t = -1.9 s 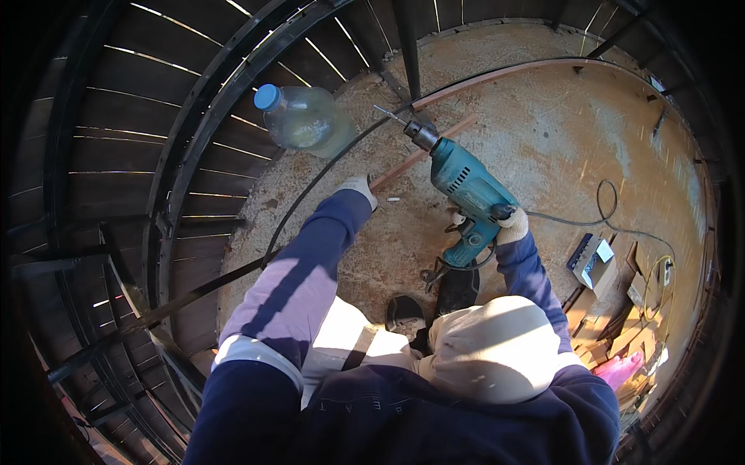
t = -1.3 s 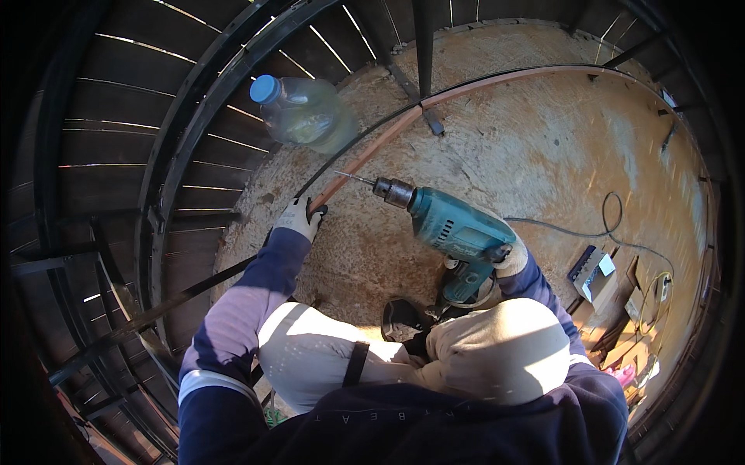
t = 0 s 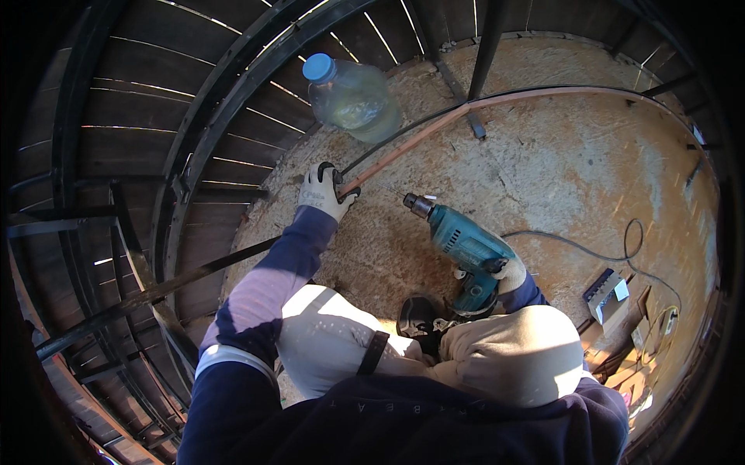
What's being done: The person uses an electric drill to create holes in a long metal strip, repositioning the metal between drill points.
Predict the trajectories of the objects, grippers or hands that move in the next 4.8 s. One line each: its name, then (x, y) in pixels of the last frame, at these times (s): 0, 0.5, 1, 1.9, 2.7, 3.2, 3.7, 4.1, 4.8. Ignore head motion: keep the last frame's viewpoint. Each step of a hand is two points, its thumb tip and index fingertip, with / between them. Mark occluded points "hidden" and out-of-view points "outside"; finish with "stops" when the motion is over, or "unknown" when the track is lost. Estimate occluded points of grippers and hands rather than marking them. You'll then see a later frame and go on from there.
teal electric drill: (468, 242) (463, 247) (467, 244) (490, 234) (492, 220) (495, 211) (495, 209) (485, 219) (487, 216)
left hand: (352, 193)/(333, 166) (350, 194)/(333, 174) (341, 201)/(329, 163) (344, 198)/(352, 158) (345, 199)/(349, 156) (346, 200)/(346, 157) (350, 199)/(339, 167) stops
right hand: (496, 276)/(470, 233) (491, 276)/(464, 235) (488, 273)/(467, 233) (511, 266)/(487, 228) (514, 255)/(491, 218) (515, 243)/(498, 210) (513, 246)/(496, 212) (502, 253)/(488, 217) (503, 254)/(488, 214)

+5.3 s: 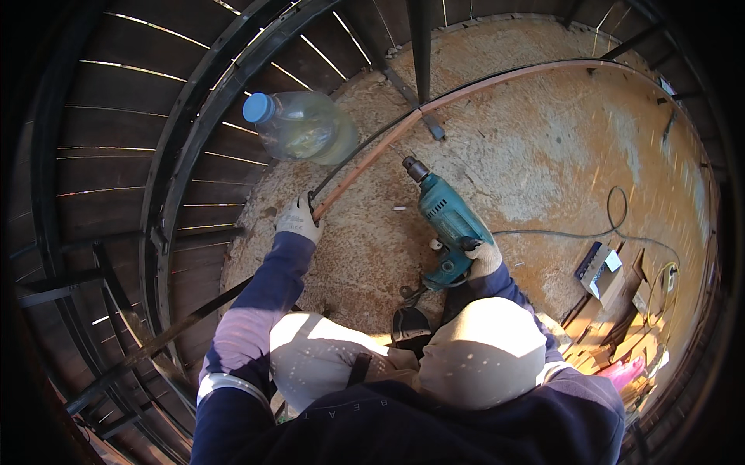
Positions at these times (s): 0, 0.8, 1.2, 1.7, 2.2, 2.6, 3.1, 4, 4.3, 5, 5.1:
teal electric drill: (449, 216) (455, 200) (459, 197) (452, 199) (479, 219) (472, 229) stops
long reddish-brown strip: (328, 201) (326, 204) (325, 206) (325, 208) (325, 211) (329, 194) (326, 197) (337, 192) (352, 184) (335, 194) (338, 192)
left hand: (319, 222)/(301, 195) (317, 222)/(300, 196) (321, 219)/(303, 201) (319, 223)/(304, 207) (323, 226)/(307, 214) (321, 210)/(302, 194) (325, 209)/(302, 189) (323, 202)/(315, 190) (334, 206)/(314, 189) stops
right hand: (466, 253)/(453, 212) (462, 249)/(445, 214) (464, 247)/(451, 210) (477, 240)/(451, 210) (493, 245)/(476, 228) (540, 263)/(539, 263) (600, 252)/(605, 248) (602, 249)/(599, 242) (613, 244)/(609, 237) (604, 255)/(601, 248) (602, 255)/(599, 248)

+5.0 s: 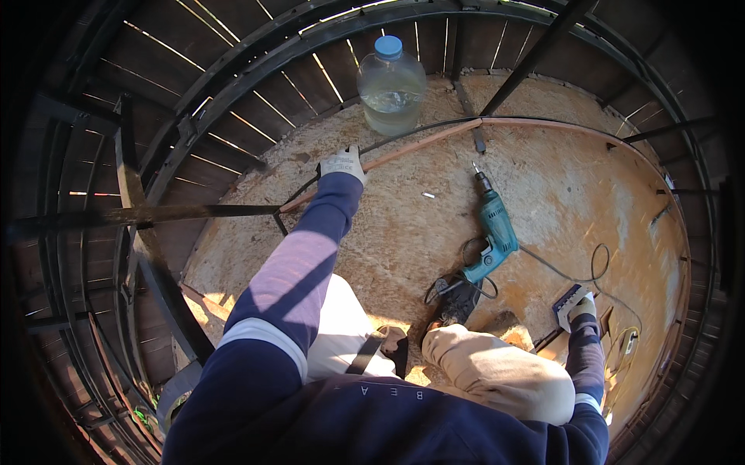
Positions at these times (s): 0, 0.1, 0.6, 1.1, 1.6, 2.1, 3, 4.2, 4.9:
right hand: (579, 303)/(577, 296) (577, 303)/(575, 296) (588, 298)/(583, 297) (537, 203)/(530, 196) (486, 163)/(477, 156) (489, 169)/(480, 163) (473, 159)/(471, 160) (477, 162)/(481, 154) (397, 163)/(398, 143)

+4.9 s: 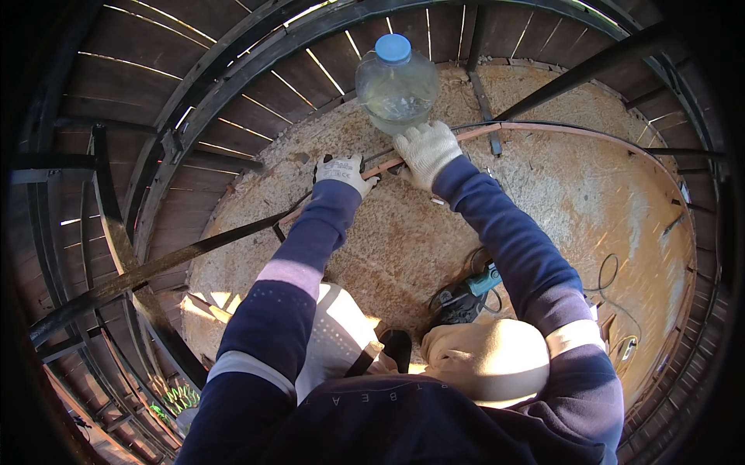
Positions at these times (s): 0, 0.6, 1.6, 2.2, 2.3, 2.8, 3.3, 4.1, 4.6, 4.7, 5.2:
teal electric drill: (487, 277) (487, 277) (487, 277) (487, 277) (514, 243) (522, 247) (522, 246) (524, 245) (522, 240) stops
left hand: (375, 181)/(354, 164) (375, 178)/(359, 168) (371, 179)/(356, 170) (366, 178)/(352, 168) (368, 178)/(355, 167) (362, 175)/(345, 154) (358, 176)/(340, 142) (363, 176)/(349, 154) stops
right hand: (403, 168)/(405, 146) (403, 167)/(406, 147) (404, 169)/(405, 148) (513, 260)/(536, 257) (508, 264)/(521, 263) (504, 256)/(502, 246) (499, 259)/(501, 239) (502, 263)/(505, 232) (496, 262)/(503, 226) stops

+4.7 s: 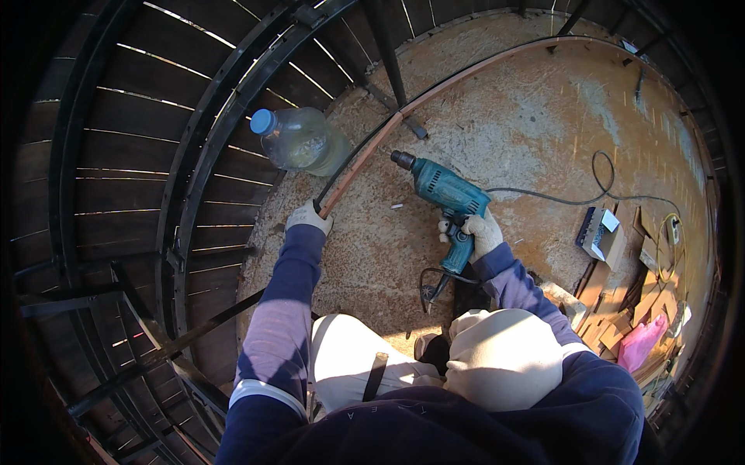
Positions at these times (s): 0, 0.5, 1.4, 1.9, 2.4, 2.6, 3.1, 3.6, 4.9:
teal electric drill: (451, 194) (450, 194) (451, 194) (452, 194) (454, 192) (455, 191) (445, 195) (440, 190) (432, 209)
long reddish-brown strip: (331, 205) (331, 205) (331, 205) (331, 206) (332, 201) (333, 201) (338, 192) (345, 187) (341, 186)
left hand: (329, 219)/(314, 208) (330, 219)/(315, 210) (330, 220)/(315, 211) (329, 221)/(310, 201) (326, 221)/(310, 183) (326, 220)/(312, 182) (341, 200)/(318, 184) (351, 193)/(329, 183) (345, 193)/(332, 193)
right hand: (466, 229)/(459, 194) (466, 230)/(455, 196) (466, 229)/(457, 198) (466, 227)/(457, 196) (465, 229)/(458, 194) (465, 229)/(458, 194) (462, 227)/(447, 198) (458, 232)/(444, 203) (443, 238)/(439, 207)

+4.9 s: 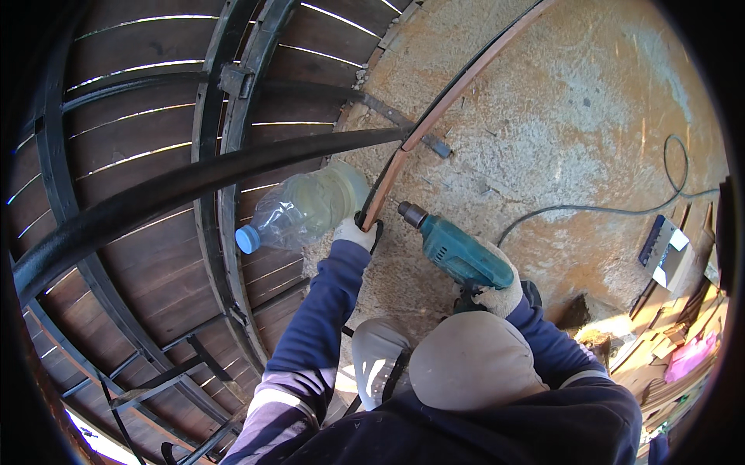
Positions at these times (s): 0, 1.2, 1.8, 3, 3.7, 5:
teal electric drill: (463, 255) (462, 259) (462, 262) (457, 269) stops
long reddish-brown strip: (372, 214) (370, 221) (371, 223) (367, 230) stops
left hand: (377, 224)/(365, 222) (375, 229)/(366, 227) (376, 231)/(365, 229) (372, 238)/(364, 235) stops
right hand: (474, 293)/(473, 245) (469, 291)/(474, 251) (467, 295)/(474, 253) (466, 304)/(469, 260) stops

